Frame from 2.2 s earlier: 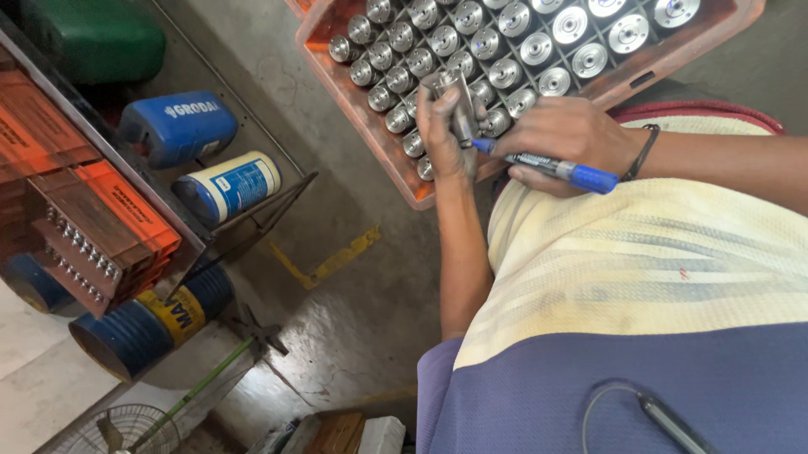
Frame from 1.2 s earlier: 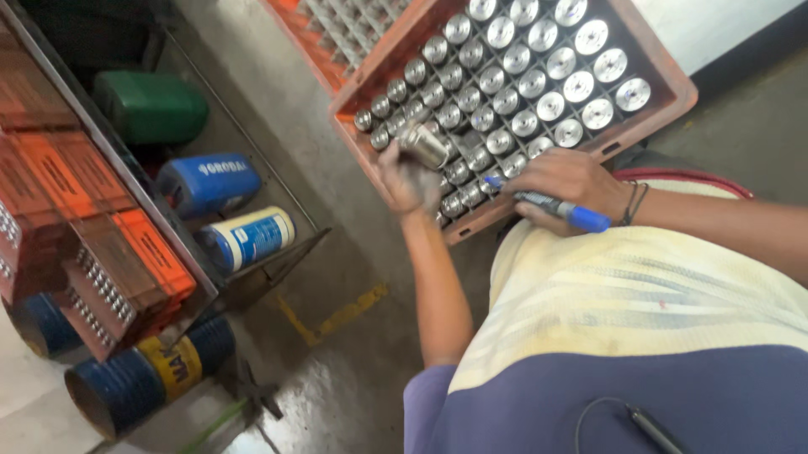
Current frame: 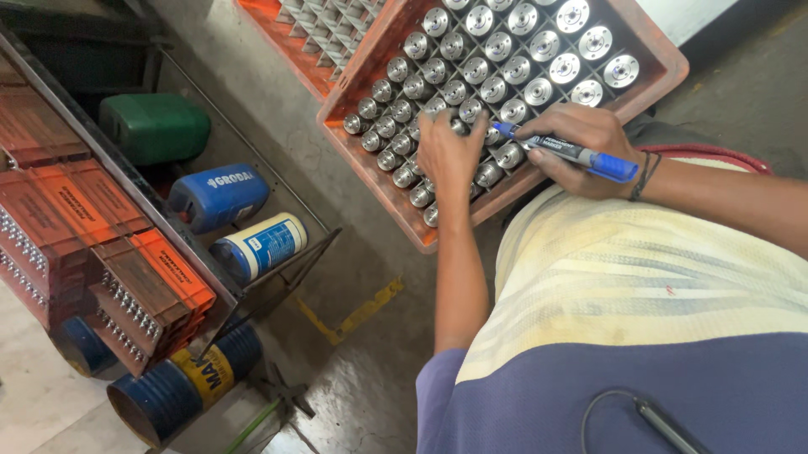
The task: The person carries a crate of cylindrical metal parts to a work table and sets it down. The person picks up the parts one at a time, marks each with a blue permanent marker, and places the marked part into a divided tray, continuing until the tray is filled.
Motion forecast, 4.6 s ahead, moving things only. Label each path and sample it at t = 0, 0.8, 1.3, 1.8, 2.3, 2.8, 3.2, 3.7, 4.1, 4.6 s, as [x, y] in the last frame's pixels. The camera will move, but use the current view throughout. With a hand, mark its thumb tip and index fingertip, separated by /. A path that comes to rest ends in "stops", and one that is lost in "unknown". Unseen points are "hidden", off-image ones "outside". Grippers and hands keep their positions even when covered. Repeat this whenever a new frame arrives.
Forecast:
blue permanent marker: [566, 150] [562, 166] [580, 145] [581, 152] [572, 170] [605, 135] [610, 131] [573, 184] [593, 167] [601, 132]
cylindrical metal part: hidden [484, 127] [467, 125] hidden hidden hidden hidden hidden hidden hidden
cylindrical metal part: hidden hidden hidden [456, 103] [493, 119] [483, 112] hidden hidden hidden hidden
cylindrical metal part: hidden hidden hidden hidden hidden hidden [502, 83] [502, 114] [504, 116] [479, 87]
left hand: [483, 116]/[452, 108] [464, 97]/[474, 83] [483, 115]/[456, 98] [451, 96]/[456, 73] [475, 84]/[491, 69] [505, 111]/[474, 87] [525, 80]/[491, 65] [469, 81]/[510, 72] [493, 87]/[505, 77] [510, 102]/[483, 85]
right hand: [535, 151]/[526, 135] [532, 178]/[521, 163] [542, 148]/[536, 131] [546, 154]/[540, 136] [542, 169]/[533, 150] [564, 132]/[559, 115] [569, 129]/[565, 111] [547, 171]/[540, 155] [558, 168]/[551, 153] [562, 133]/[554, 116]

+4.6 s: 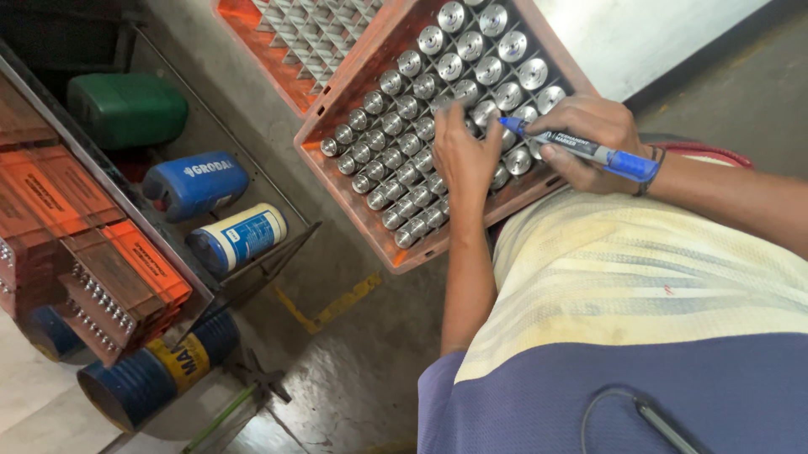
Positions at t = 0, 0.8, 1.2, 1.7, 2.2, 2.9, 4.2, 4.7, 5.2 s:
blue permanent marker: [581, 148] [533, 189] [527, 206] [544, 204] [547, 164] [522, 177] [510, 172] [527, 167] [523, 165]
cylindrical metal part: hidden [444, 148] [453, 153] [450, 120] hidden hidden hidden hidden hidden
cylindrical metal part: hidden hidden hidden hidden [416, 102] [448, 134] hidden hidden hidden
cylindrical metal part: [431, 40] [431, 40] [431, 40] [431, 40] [431, 40] [431, 40] [431, 110] [444, 124] [408, 65]
left hand: [496, 109]/[470, 91] [414, 124]/[444, 107] [444, 128]/[454, 110] [456, 136]/[434, 113] [433, 96]/[396, 88] [428, 106]/[440, 93] [403, 92]/[437, 77] [439, 100]/[442, 75] [420, 92]/[379, 77]
right hand: [545, 146]/[538, 129] [503, 193]/[494, 180] [496, 205]/[489, 188] [515, 194]/[513, 178] [515, 165]/[509, 145] [495, 183]/[486, 169] [486, 175]/[477, 159] [491, 177]/[485, 163] [495, 169]/[484, 150]

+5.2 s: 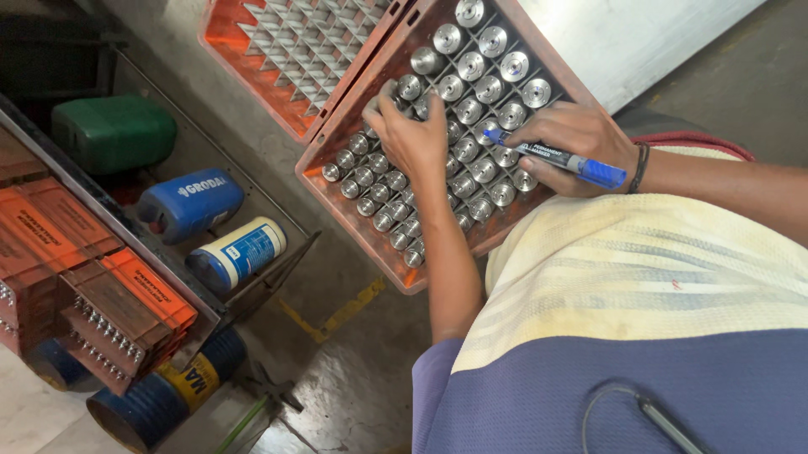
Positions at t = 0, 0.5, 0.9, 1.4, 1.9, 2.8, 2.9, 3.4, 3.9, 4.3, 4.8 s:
blue permanent marker: [555, 156] [542, 177] [553, 158] [549, 157] [552, 150] [540, 169] [536, 168] [539, 155] [535, 178] [539, 168] [542, 145]
cylindrical metal part: [408, 87] [405, 114] [464, 120] [408, 105] [411, 80] stops
cylindrical metal part: [391, 106] [391, 106] [391, 106] [384, 112] [376, 119] [453, 137] [431, 135] [393, 100] stops
cylindrical metal part: hidden hidden hidden hidden hidden hidden hidden [411, 125] [453, 131] [453, 140] [414, 115]
left hand: [435, 87]/[391, 75] [365, 111]/[390, 84] [435, 92]/[465, 76] [429, 92]/[401, 84] [390, 114]/[363, 106] [434, 116]/[441, 95] [416, 112]/[416, 100] [421, 130]/[398, 127] [422, 113]/[451, 94] [433, 118]/[436, 102] [440, 108]/[402, 98]
right hand: [525, 162]/[513, 144] [517, 172]/[506, 158] [521, 173]/[510, 158] [517, 162]/[507, 146] [519, 160]/[509, 141] [508, 177]/[498, 162] [509, 176]/[497, 162] [511, 161]/[498, 145] [506, 178]/[492, 163] [511, 177]/[497, 164] [511, 154]/[500, 138]

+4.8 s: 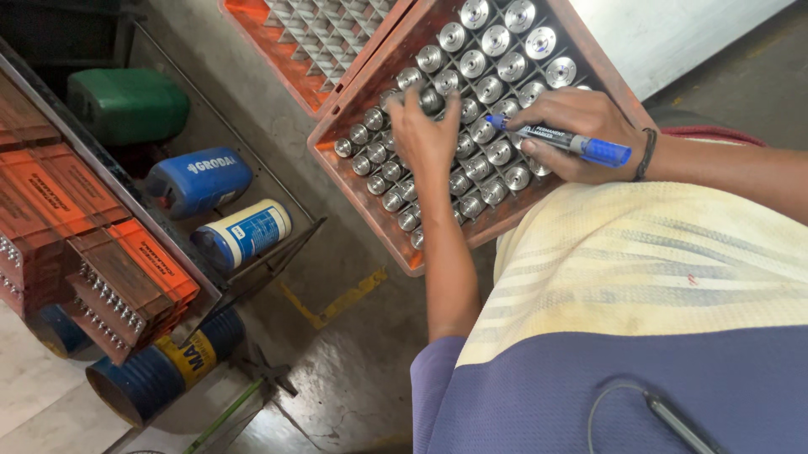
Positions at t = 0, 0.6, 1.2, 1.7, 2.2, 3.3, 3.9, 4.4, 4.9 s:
blue permanent marker: [559, 139] [537, 148] [546, 164] [558, 141] [548, 157] [566, 139] [555, 172] [560, 173] [557, 146]
cylindrical metal part: hidden hidden hidden hidden hidden hidden [429, 134] [475, 131] hidden
left hand: [457, 93]/[419, 81] [428, 88]/[457, 70] [440, 95]/[449, 83] [473, 117]/[449, 113] [432, 94]/[467, 75] [475, 130]/[445, 131] [395, 126]/[423, 101] [467, 107]/[465, 97] [469, 127]/[432, 111]
right hand: [526, 145]/[517, 128] [507, 165]/[497, 148] [520, 166]/[504, 149] [526, 148]/[516, 130] [518, 164]/[505, 148] [532, 146]/[522, 129] [527, 170]/[515, 154] [532, 170]/[518, 157] [525, 155]/[515, 138]

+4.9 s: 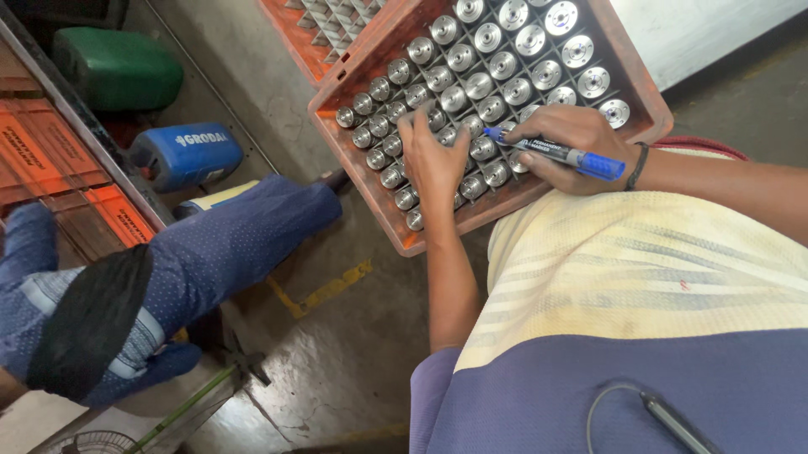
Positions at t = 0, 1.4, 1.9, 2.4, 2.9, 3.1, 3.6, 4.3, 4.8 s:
blue permanent marker: [555, 151] [561, 139] [553, 144] [557, 136] [541, 158] [547, 151] [546, 140] [552, 125] [542, 164]
cylindrical metal part: hidden [472, 121] [436, 120] hidden hidden hidden hidden hidden hidden
cylindrical metal part: hidden hidden hidden [427, 93] [461, 119] [465, 125] [416, 101] hidden hidden
cylindrical metal part: hidden [410, 64] [410, 64] [410, 64] [410, 64] [410, 64] [410, 64] [385, 81] [459, 111]
left hand: [466, 126]/[430, 105] [439, 88]/[460, 74] [447, 112]/[432, 110] [441, 93]/[414, 92] [430, 95]/[457, 76] [442, 96]/[451, 80] [430, 92]/[406, 87] [400, 70]/[373, 58] [425, 91]/[449, 68]
right hand: [522, 158]/[513, 140] [528, 157]/[512, 142] [523, 155]/[510, 138] [527, 142]/[515, 128] [512, 161]/[500, 148] [520, 163]/[504, 151] [517, 150]/[505, 134] [521, 134]/[508, 119] [516, 160]/[499, 144]

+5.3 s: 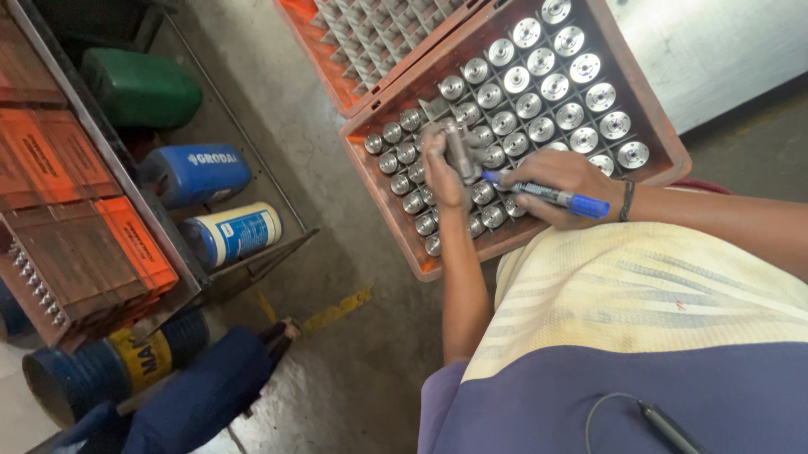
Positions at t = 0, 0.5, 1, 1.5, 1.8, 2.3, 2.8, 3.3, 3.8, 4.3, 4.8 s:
blue permanent marker: [548, 193] [600, 164] [626, 162] [602, 162] [564, 186] [513, 202] [519, 214] [522, 199] [509, 201] [515, 207] [520, 193]
cylindrical metal part: [461, 151] [455, 89] stops
cylindrical metal part: [410, 120] [410, 120] [410, 120] [410, 120] [421, 120] [450, 161] [450, 166] [433, 107] stops
cylindrical metal part: hidden hidden hidden hidden hidden hidden hidden [426, 147] [445, 165] [444, 166] hidden
left hand: [444, 125]/[451, 116] [454, 104]/[442, 97] [468, 139]/[454, 131] [439, 143]/[421, 136] [441, 123]/[412, 113] [426, 145]/[448, 127] [435, 146]/[442, 132] [438, 151]/[410, 142] [413, 139]/[445, 127] [432, 144]/[438, 134] [447, 164]/[422, 156]
right hand: [522, 199]/[509, 184] [567, 162]/[562, 144] [600, 151]/[598, 134] [570, 160]/[563, 143] [537, 190]/[525, 173] [487, 210]/[477, 195] [496, 214]/[485, 199] [496, 202]/[486, 185] [485, 213]/[473, 195] [490, 211]/[478, 195] [493, 197]/[483, 180]

